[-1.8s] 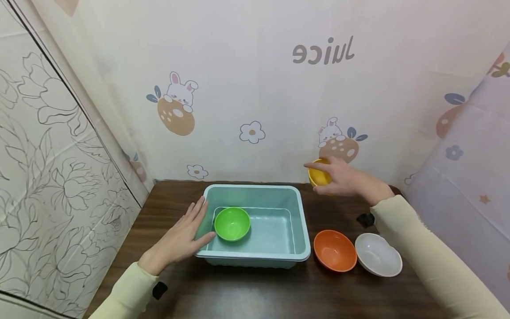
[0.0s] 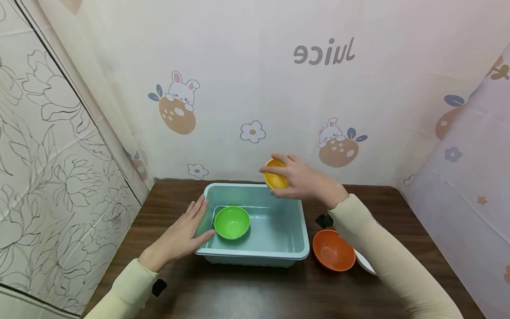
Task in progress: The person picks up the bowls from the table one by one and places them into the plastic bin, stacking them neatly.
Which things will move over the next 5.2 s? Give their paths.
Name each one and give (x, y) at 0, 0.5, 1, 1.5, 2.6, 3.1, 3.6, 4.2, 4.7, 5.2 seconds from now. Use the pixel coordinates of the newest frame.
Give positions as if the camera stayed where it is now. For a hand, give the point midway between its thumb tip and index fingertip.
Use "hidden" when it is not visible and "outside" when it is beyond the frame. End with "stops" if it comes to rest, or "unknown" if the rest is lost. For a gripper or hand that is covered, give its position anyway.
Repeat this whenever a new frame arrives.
yellow plastic bowl: (277, 175) (268, 179) (257, 183) (247, 193) (234, 207) (230, 211) (230, 213) (229, 213) (229, 218) (229, 220)
right hand: (274, 183) (263, 188) (252, 192) (243, 202) (230, 218) (227, 223) (227, 226) (228, 225) (227, 230) (227, 235)

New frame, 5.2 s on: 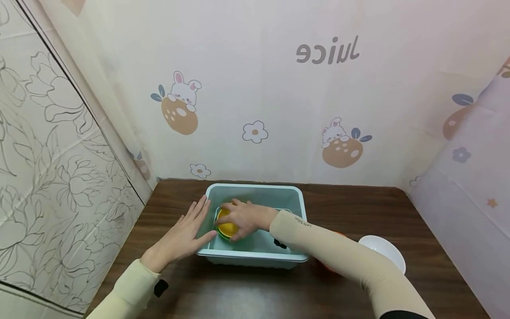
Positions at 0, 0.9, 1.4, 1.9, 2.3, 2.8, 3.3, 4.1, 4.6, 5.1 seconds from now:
right hand: (228, 236) (228, 239) (227, 237) (228, 234) (228, 226) (235, 217) (239, 209) (255, 194) (276, 199) (310, 213)

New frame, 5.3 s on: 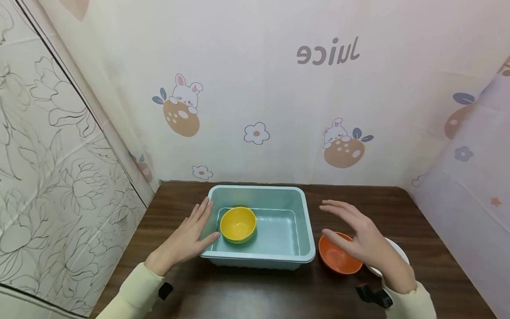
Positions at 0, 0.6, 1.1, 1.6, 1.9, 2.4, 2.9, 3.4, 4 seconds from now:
right hand: (330, 222) (347, 231) (336, 241) (331, 249) (328, 251) stops

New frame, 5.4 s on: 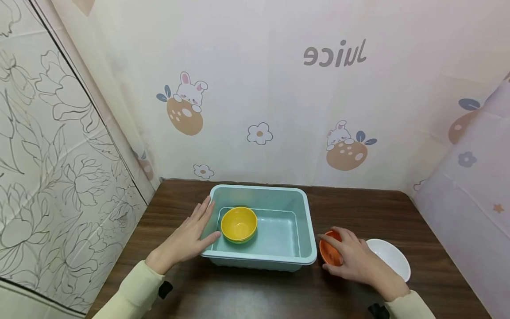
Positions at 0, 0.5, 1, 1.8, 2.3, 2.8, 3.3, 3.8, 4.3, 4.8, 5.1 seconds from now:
orange plastic bowl: (335, 249) (335, 246) (340, 238) (352, 213) (341, 200) (322, 194) (303, 189) (289, 189) (278, 191) (270, 192) (266, 194)
right hand: (329, 253) (328, 250) (335, 244) (346, 219) (335, 207) (316, 200) (299, 197) (285, 194) (273, 197) (265, 198) (262, 201)

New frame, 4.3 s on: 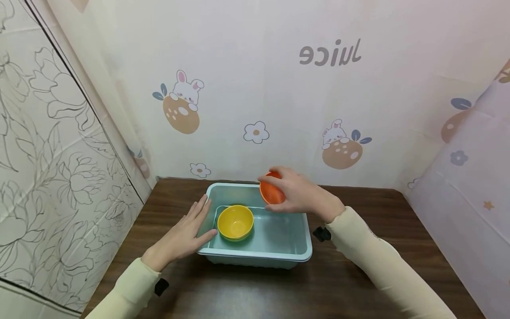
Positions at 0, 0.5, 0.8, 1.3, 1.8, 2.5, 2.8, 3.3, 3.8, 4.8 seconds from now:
orange plastic bowl: (274, 189) (266, 190) (262, 192) (256, 195) (249, 198) (239, 207) (238, 208) (235, 212) (233, 216) (231, 218)
right hand: (269, 195) (261, 196) (258, 199) (252, 201) (244, 206) (236, 215) (234, 217) (232, 221) (229, 224) (226, 225)

